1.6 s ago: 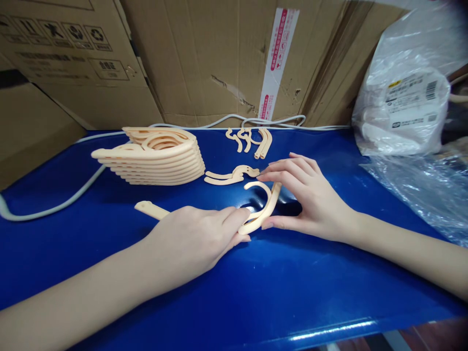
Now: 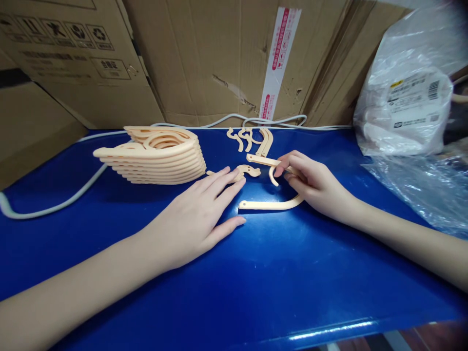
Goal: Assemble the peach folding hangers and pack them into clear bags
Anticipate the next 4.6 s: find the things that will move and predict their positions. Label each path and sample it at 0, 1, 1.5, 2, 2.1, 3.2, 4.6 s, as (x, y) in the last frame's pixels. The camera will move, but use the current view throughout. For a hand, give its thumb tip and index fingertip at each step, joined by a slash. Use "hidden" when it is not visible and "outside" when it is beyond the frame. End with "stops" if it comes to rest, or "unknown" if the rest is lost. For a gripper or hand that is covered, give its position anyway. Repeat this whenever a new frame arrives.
small curved peach hanger clip: (228, 179) (229, 188) (229, 192) (227, 189) (227, 190) (231, 196) (237, 212)
small curved peach hanger clip: (240, 170) (229, 186) (228, 185) (230, 185) (231, 187) (223, 187) (223, 187)
left hand: (245, 219)/(246, 181) (226, 202)/(224, 183) (212, 198)/(223, 187) (210, 193)/(224, 190) (208, 193)/(221, 192) (228, 200)/(220, 215) (238, 205)/(220, 214)
right hand: (289, 178)/(277, 180) (281, 175)/(275, 181) (273, 185)/(270, 183) (264, 208)/(266, 207) (265, 211)/(264, 208) (267, 211)/(268, 208) (261, 212)/(266, 213)

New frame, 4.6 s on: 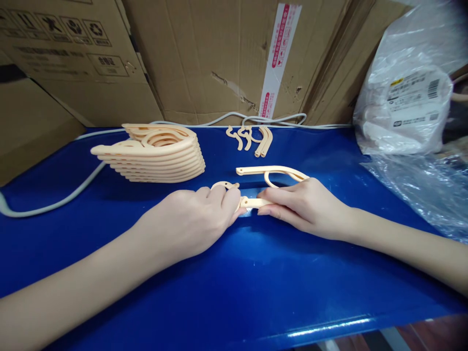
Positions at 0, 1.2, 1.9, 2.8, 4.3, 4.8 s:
peach folding hanger body: (276, 185) (275, 185) (274, 185) (278, 194) (272, 196) (273, 194)
small curved peach hanger clip: (235, 210) (235, 212) (231, 209) (233, 230) (244, 195) (257, 199)
left hand: (236, 203)/(219, 212) (246, 217)/(223, 215) (240, 204)/(219, 215) (233, 225)/(226, 233) (247, 230)/(238, 224) (242, 226)/(250, 225)
right hand: (260, 210)/(265, 211) (261, 211)/(265, 213) (267, 210)/(270, 200) (279, 172)/(269, 176) (273, 177)/(263, 166) (271, 180)/(261, 165)

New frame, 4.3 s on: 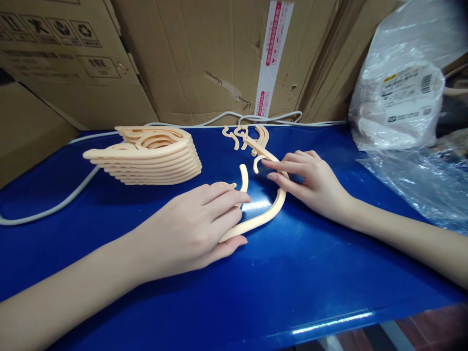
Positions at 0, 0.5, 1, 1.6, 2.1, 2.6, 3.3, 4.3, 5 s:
peach folding hanger body: (269, 195) (269, 193) (270, 193) (265, 191) (256, 202) (267, 250) (263, 259) (214, 206) (215, 203)
small curved peach hanger clip: (241, 195) (253, 199) (257, 205) hidden hidden hidden (235, 218) (229, 188) (228, 187)
small curved peach hanger clip: (225, 185) (225, 185) (225, 185) (225, 185) (225, 185) (225, 185) (216, 194) (260, 180) (276, 197)
left hand: (244, 231)/(235, 225) (239, 227)/(247, 226) (235, 226)/(250, 224) (237, 224)/(256, 220) (245, 230)/(260, 219) (244, 243)/(254, 238) (243, 254)/(246, 256) (208, 193)/(221, 204) (205, 188)/(216, 200)
right hand: (269, 176)/(259, 166) (267, 179)/(258, 165) (267, 179)/(258, 165) (267, 187)/(252, 177) (265, 202)/(251, 200) (253, 181)/(242, 180) (226, 184)/(223, 185) (285, 186)/(267, 192) (265, 204)/(276, 198)

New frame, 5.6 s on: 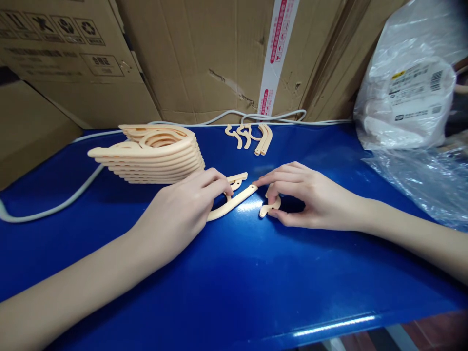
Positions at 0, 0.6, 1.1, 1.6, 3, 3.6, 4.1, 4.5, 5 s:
peach folding hanger body: (221, 202) (223, 204) (226, 201) (227, 199) (226, 201) (228, 202) (229, 203) (230, 221) (232, 212)
small curved peach hanger clip: (234, 185) (237, 185) (237, 184) hidden (238, 189) (240, 190) (241, 190) (237, 178) (237, 170)
small curved peach hanger clip: (273, 205) (273, 195) (269, 189) (277, 193) (279, 204) (280, 205) (285, 211) (302, 254) (296, 209)
left hand: (214, 192)/(230, 199) (242, 212)/(240, 202) (242, 212)/(242, 210) (241, 213)/(243, 209) (241, 213)/(245, 209) (242, 216)/(248, 211) (247, 219)/(245, 217) (242, 209)/(248, 198) (239, 200)/(239, 181)
right hand: (270, 213)/(278, 212) (272, 201)/(280, 205) (269, 187)/(275, 199) (263, 203)/(276, 207) (268, 206)/(267, 200) (269, 207)/(266, 202) (270, 215)/(273, 209) (283, 316)/(301, 246) (284, 268)/(273, 221)

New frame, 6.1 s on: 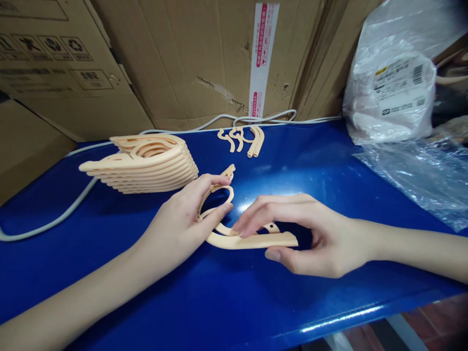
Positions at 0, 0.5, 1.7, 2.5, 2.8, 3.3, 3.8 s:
peach folding hanger body: (223, 219) (223, 215) (246, 226) (245, 194) (246, 196) (248, 194) (245, 196)
small curved peach hanger clip: (227, 177) (229, 182) (230, 205) (230, 208) (228, 211) stops
small curved peach hanger clip: (252, 231) (254, 224) (255, 211) (228, 186) (225, 188) (228, 186) hidden
left hand: (231, 202)/(230, 186) (229, 208)/(232, 190) (222, 212)/(239, 194) (231, 218)/(234, 177) (241, 228)/(234, 177) (246, 239)/(235, 174) (242, 226)/(236, 176)
right hand: (268, 249)/(244, 242) (267, 239)/(243, 236) (254, 218)/(246, 193) (258, 189)/(266, 193) (259, 185)/(267, 196) (263, 187)/(270, 198) (258, 189)/(267, 198)

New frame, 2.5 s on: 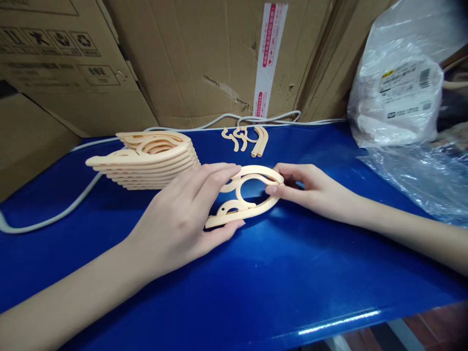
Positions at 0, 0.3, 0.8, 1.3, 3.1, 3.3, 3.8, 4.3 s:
peach folding hanger body: (250, 193) (251, 194) (254, 192) (250, 194) (147, 134) (147, 138) stops
small curved peach hanger clip: (234, 206) (232, 209) (232, 207) (230, 209) (108, 140) (110, 145) (116, 148) (118, 146)
small curved peach hanger clip: (233, 184) (230, 186) (233, 184) hidden (128, 122) (128, 128) (131, 134) (133, 134)
left hand: (235, 216)/(240, 175) (245, 227)/(240, 176) (250, 237)/(241, 172) (246, 225)/(242, 174) (132, 155)/(137, 102) (132, 159)/(141, 107) (133, 157)/(140, 115) (136, 155)/(144, 113)
right hand: (263, 188)/(270, 193) (265, 184)/(271, 195) (268, 185)/(275, 197) (264, 187)/(272, 198) (261, 216)/(247, 189) stops

